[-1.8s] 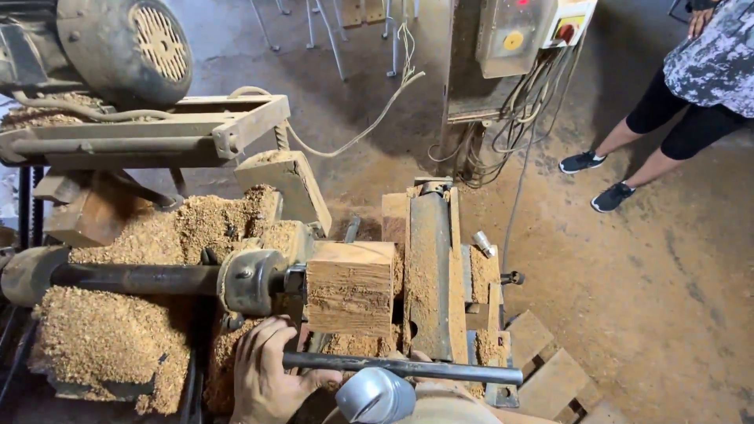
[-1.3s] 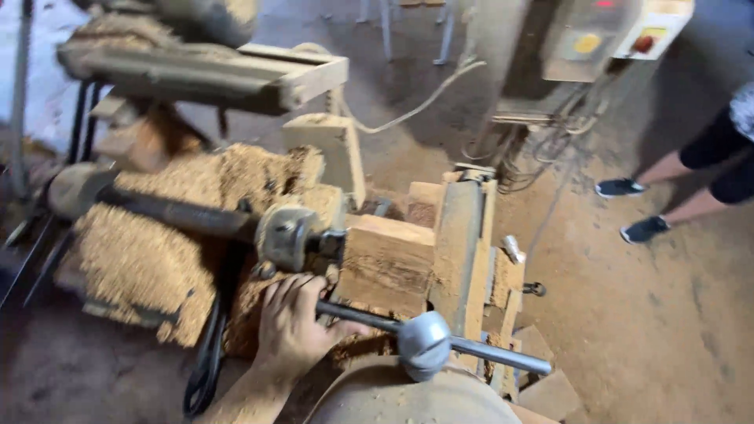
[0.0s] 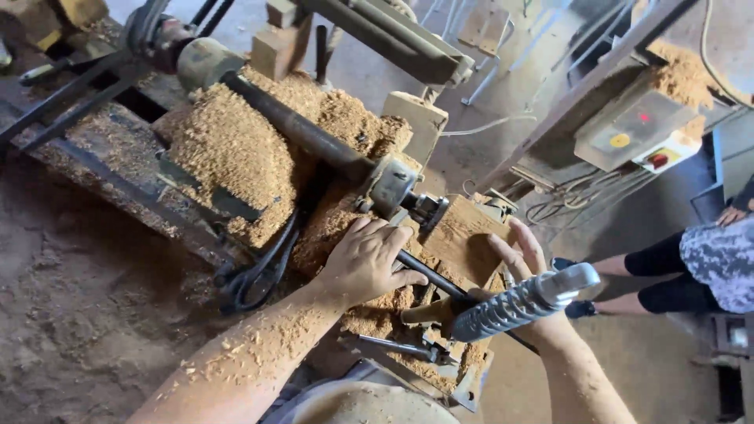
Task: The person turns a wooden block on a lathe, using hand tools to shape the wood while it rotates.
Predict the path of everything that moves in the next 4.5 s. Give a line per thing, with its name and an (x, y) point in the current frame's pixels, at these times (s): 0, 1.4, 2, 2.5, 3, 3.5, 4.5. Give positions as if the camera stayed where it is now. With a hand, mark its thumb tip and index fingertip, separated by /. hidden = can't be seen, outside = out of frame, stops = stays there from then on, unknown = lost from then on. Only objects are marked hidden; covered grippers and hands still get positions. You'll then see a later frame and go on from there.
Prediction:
dark metal tool rest bar: (454, 291) (465, 296) (462, 296) (464, 299) (464, 298) (470, 298) (462, 294)
left hand: (429, 273)/(411, 235) (439, 277)/(413, 235) (437, 281)/(410, 244) (436, 285)/(412, 246) (432, 282)/(406, 250) (438, 273)/(414, 244) (425, 285)/(414, 247)
right hand: (470, 297)/(491, 233) (517, 229)/(494, 229) (499, 273)/(521, 209) (512, 225)/(475, 245) (523, 237)/(505, 223) (524, 216)/(499, 233) (502, 330)/(508, 319)

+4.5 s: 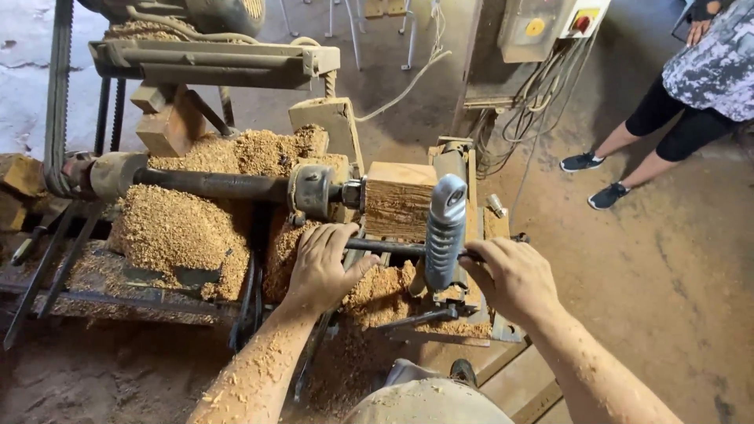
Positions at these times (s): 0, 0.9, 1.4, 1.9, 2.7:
right hand: (463, 262)/(466, 250) (452, 248)/(468, 232) (417, 209)/(429, 164) (437, 208)/(435, 180) (479, 230)/(469, 233)

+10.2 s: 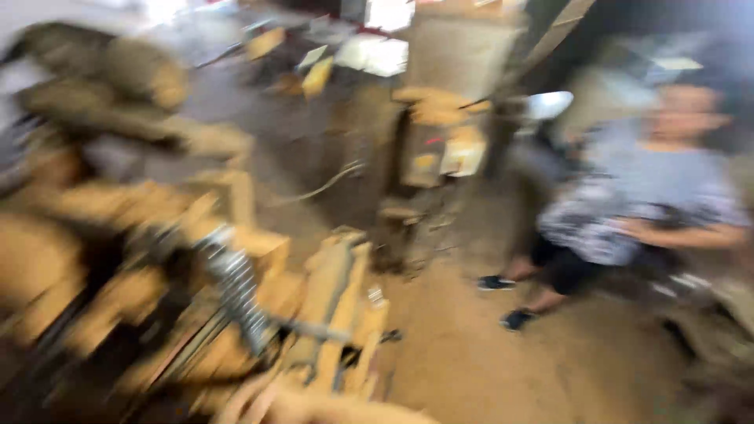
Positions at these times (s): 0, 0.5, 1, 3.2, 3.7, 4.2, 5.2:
silver shock absorber lever: (239, 292) (239, 292) (239, 292) (239, 292) (239, 292) (241, 290) outside
left hand: (271, 387)/(277, 370) (298, 386)/(306, 381) (262, 419)/(265, 391) unknown

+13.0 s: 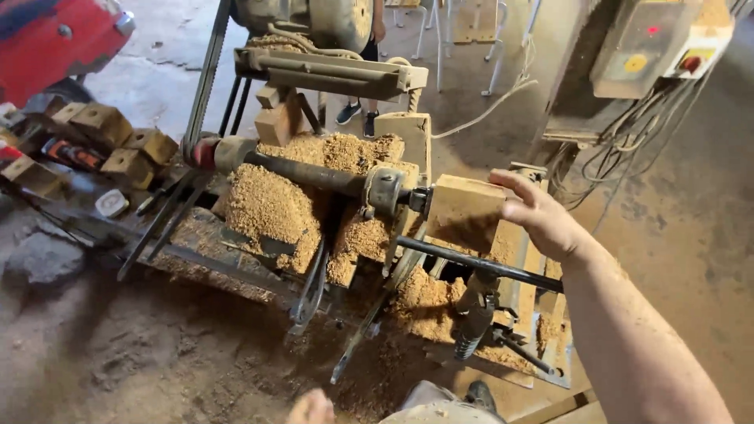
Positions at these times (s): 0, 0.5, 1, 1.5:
right hand: (504, 208)/(490, 176) (524, 166)/(501, 185) (515, 170)/(481, 183) (543, 167)/(527, 178)

